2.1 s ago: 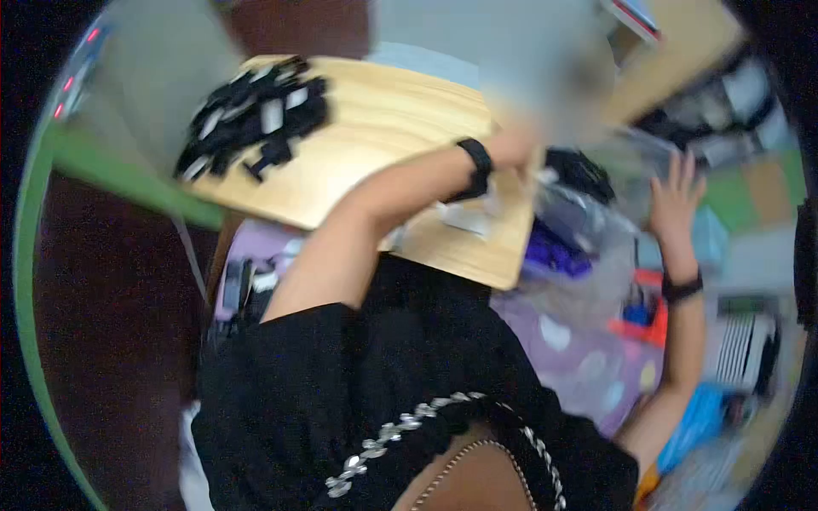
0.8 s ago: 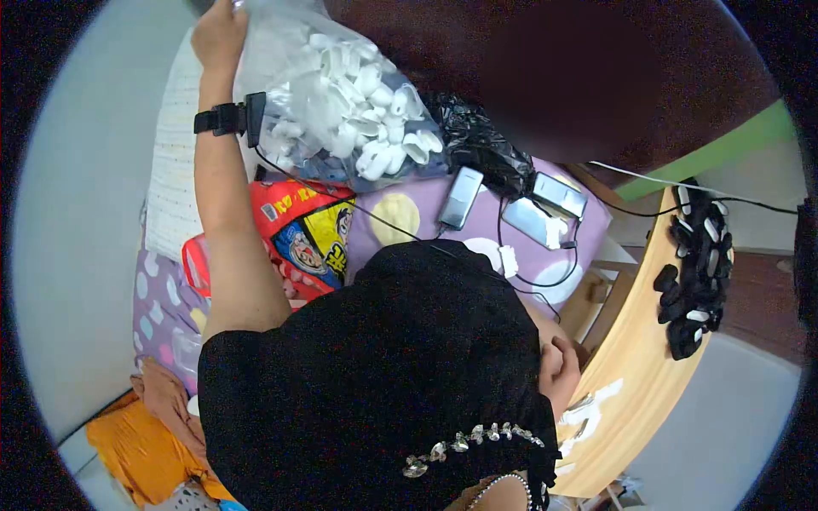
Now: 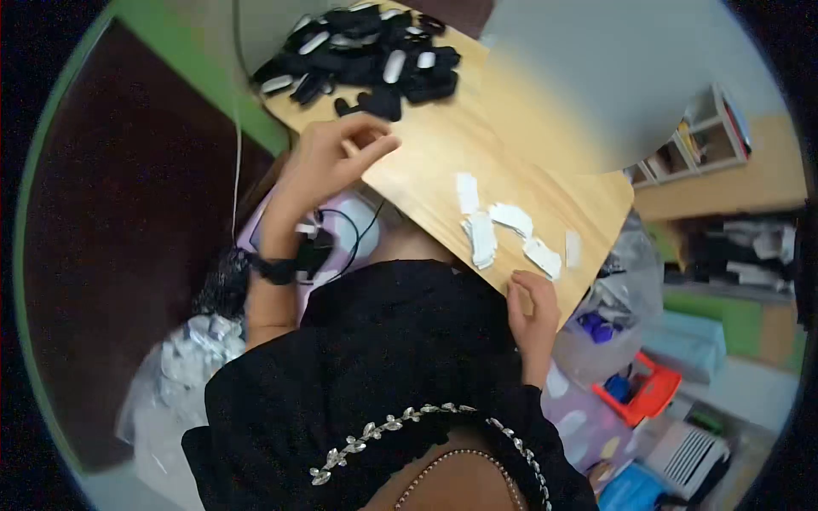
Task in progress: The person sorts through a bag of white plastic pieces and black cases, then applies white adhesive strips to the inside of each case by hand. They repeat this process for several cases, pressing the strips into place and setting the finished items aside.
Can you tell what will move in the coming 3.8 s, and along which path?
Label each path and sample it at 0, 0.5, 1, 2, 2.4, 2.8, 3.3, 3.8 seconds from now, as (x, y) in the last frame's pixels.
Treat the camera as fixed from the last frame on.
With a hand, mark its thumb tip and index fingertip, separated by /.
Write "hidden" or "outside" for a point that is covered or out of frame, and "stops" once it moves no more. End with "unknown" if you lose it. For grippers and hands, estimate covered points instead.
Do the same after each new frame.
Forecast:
black earbud case: hidden hidden hidden (400, 67) (382, 69) (489, 155) (595, 281) (595, 269)
left hand: (393, 146)/(385, 132) (496, 251)/(495, 219) (493, 234)/(481, 215) (404, 89)/(395, 49) (383, 76)/(373, 63) (410, 147)/(388, 112) (593, 295)/(593, 279) (593, 284)/(592, 276)
right hand: (513, 286)/(519, 280) (550, 266)/(558, 256) (575, 256)/(582, 253) (578, 253)/(581, 253) (585, 252)/(589, 253) (578, 262)/(584, 261) (551, 252)/(560, 246) (546, 244)/(552, 232)

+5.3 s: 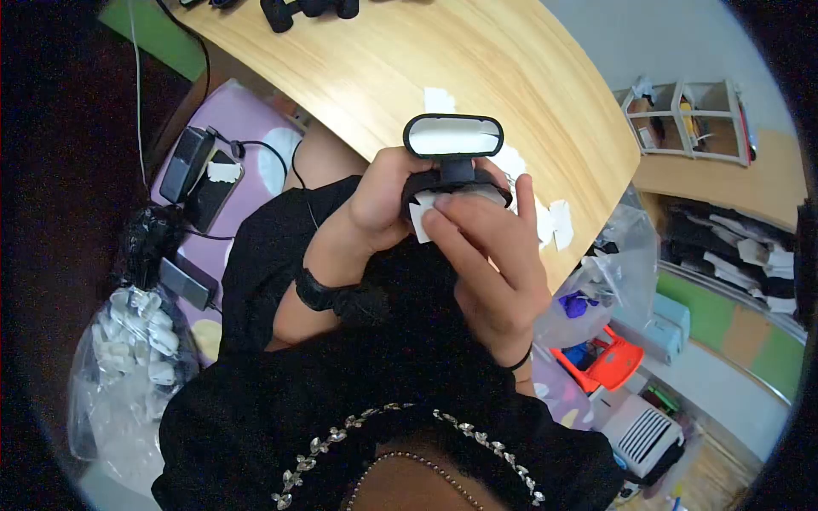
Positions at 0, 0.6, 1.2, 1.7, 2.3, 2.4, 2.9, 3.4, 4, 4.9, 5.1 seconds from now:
black earbud case: (454, 164) (454, 162) (416, 134) (373, 109) (410, 139) (413, 140) (422, 163) (435, 181) (408, 175) (364, 234) (379, 244)
white adhesive strip: (431, 213) (436, 202) (427, 160) (396, 126) (428, 154) (431, 157) hidden hidden hidden hidden hidden
white adhesive strip: hidden hidden hidden hidden hidden hidden (528, 163) (456, 171) hidden hidden hidden
left hand: (432, 142)/(495, 161) (440, 141)/(489, 159) (399, 115)/(450, 126) (367, 95)/(414, 97) (403, 102)/(451, 123) (409, 108)/(450, 126) (425, 124)/(452, 138) (452, 194)/(450, 138) (418, 186)/(418, 147) (227, 198)/(213, 192) (233, 197)/(217, 181)
right hand: (446, 251)/(440, 217) (448, 226)/(432, 196) (462, 198)/(466, 167) (458, 186)/(469, 171) (468, 180)/(474, 175) (469, 179)/(475, 175) (528, 179)/(533, 175) (468, 214)/(474, 181) (417, 198)/(392, 176) (377, 246)/(345, 240) (397, 262)/(365, 257)

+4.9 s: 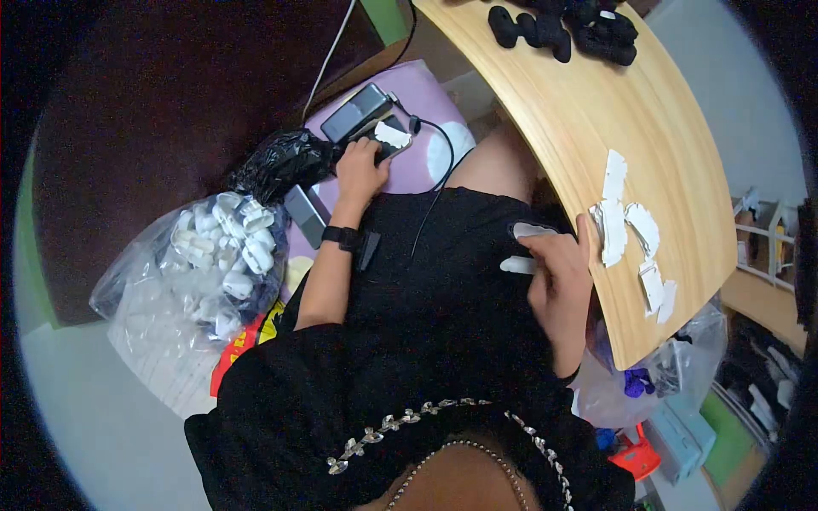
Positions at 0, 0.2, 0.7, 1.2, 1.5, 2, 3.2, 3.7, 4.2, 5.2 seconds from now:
black earbud case: (529, 244) (542, 257) (575, 262) (612, 239) (618, 239) (592, 220) (696, 242) stops
black earbud case: hidden hidden hidden hidden hidden hidden hidden (562, 41) (611, 114) (683, 296)
white notched paper scrap: (392, 134) (393, 135) (418, 169) stops
left hand: (389, 162)/(377, 150) (396, 163)/(387, 142) (491, 216)/(489, 196) (612, 250)/(643, 224) (619, 245)/(645, 222) (605, 233)/(627, 201) (622, 193)/(627, 173) (563, 66)/(562, 19) (609, 90)/(612, 89) (685, 278)/(693, 310)
right hand: (546, 257)/(529, 241) (561, 275)/(545, 260) (586, 285)/(579, 264) (615, 262)/(612, 238) (624, 260)/(623, 238) (594, 269)/(601, 227) (690, 260)/(711, 243) (665, 310)/(677, 304) (672, 310)/(677, 309) (674, 314)/(674, 315)

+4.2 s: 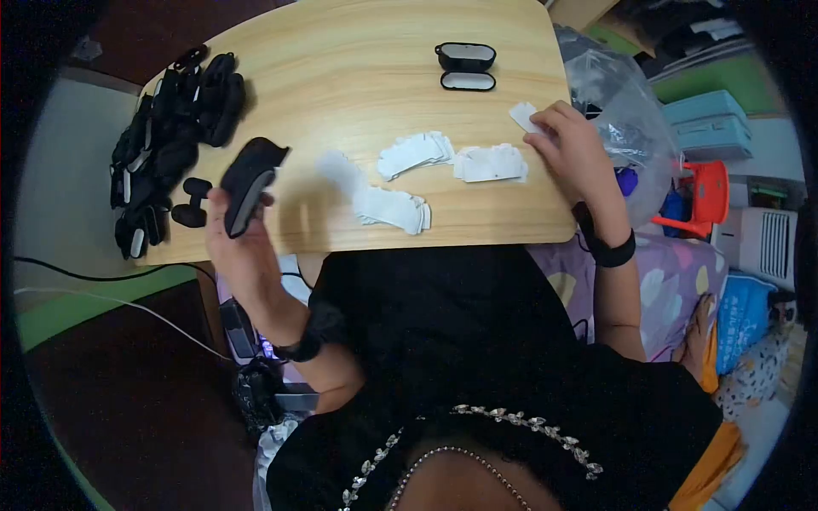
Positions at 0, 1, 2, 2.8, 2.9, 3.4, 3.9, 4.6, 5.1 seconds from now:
black earbud case: (251, 183) (490, 147) (436, 197) (364, 215) (357, 218) (273, 292) (315, 276) (322, 272) (323, 261)
white adhesive strip: hidden hidden (468, 213) (395, 237) (392, 233) (300, 251) hidden hidden hidden
white adhesive strip: hidden hidden hidden hidden hidden hidden (373, 216) (337, 256) (337, 257)
left hand: (219, 193)/(229, 171) (470, 135)/(521, 136) (418, 171)/(468, 177) (357, 193)/(388, 162) (349, 196)/(377, 163) (267, 265)/(305, 234) (349, 260)/(334, 223) (363, 253)/(340, 221) (369, 240)/(347, 217)
right hand: (534, 134)/(537, 124) (541, 132)/(545, 129) (499, 261)/(476, 234) (418, 250)/(392, 251) (418, 253)/(381, 246) (386, 227)/(384, 204) (395, 207)/(387, 195) (371, 280)/(346, 262) (378, 264)/(339, 252)

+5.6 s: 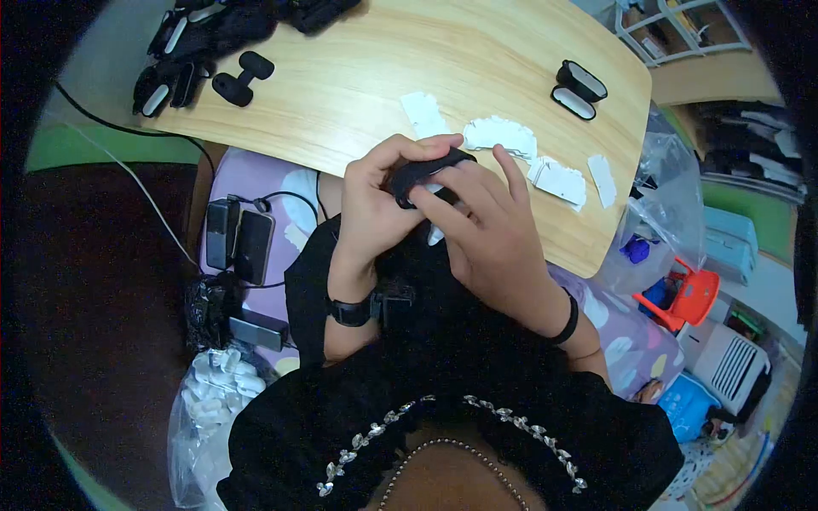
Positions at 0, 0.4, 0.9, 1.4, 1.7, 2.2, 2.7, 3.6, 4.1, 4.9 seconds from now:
black earbud case: (429, 185) (428, 178) (491, 47) stops
black earbud case: (243, 78) (243, 78) (241, 79) (365, 134) (423, 186) (462, 212) (466, 234) (438, 200) (411, 195) (423, 195)
white adhesive strip: hidden hidden hidden hidden hidden hidden (498, 214) (433, 238) (417, 217) (431, 190)
left hand: (454, 190)/(446, 154) (442, 182)/(437, 134) (240, 71)/(215, 87) (366, 142)/(318, 96) (413, 181)/(414, 125) (461, 205)/(469, 159) (491, 233)/(485, 184) (386, 166)/(459, 173) (371, 157)/(427, 150) (418, 206)/(424, 167)
right hand: (452, 220)/(418, 193) (455, 209)/(421, 190) (544, 119)/(539, 83) (585, 199)/(594, 178) (589, 188)/(600, 167) (607, 194)/(611, 186) (529, 245)/(524, 234) (472, 266)/(447, 237) (443, 251)/(423, 225) (477, 176)/(480, 172)

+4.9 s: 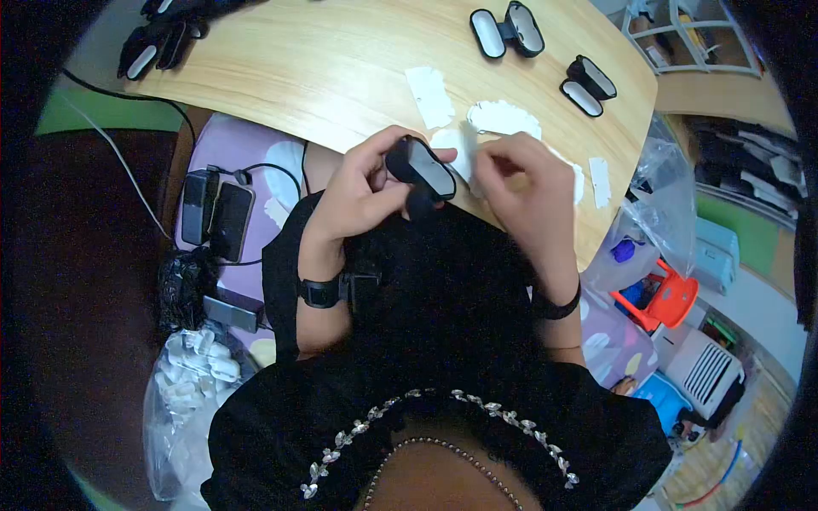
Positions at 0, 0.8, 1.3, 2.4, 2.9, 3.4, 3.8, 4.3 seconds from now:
black earbud case: (421, 175) (425, 196) (473, 161) (588, 87) stops
black earbud case: hidden hidden hidden (334, 40) (398, 65) (433, 82) (613, 199) (632, 204)
white adhesive strip: (468, 151) (413, 195) hidden hidden hidden hidden hidden hidden
left hand: (417, 186)/(426, 145) (447, 202)/(426, 165) (454, 169)/(449, 128) (350, 33)/(329, 22) (382, 77)/(391, 25) (432, 56)/(432, 56) (621, 181)/(602, 182) (648, 185)/(634, 186)
right hand: (484, 160)/(488, 157) (439, 229)/(432, 195) (501, 182)/(479, 152) (605, 192)/(610, 188) (609, 191)/(610, 187) (617, 185)/(617, 183) (616, 197)/(617, 185) (695, 228)/(701, 224)

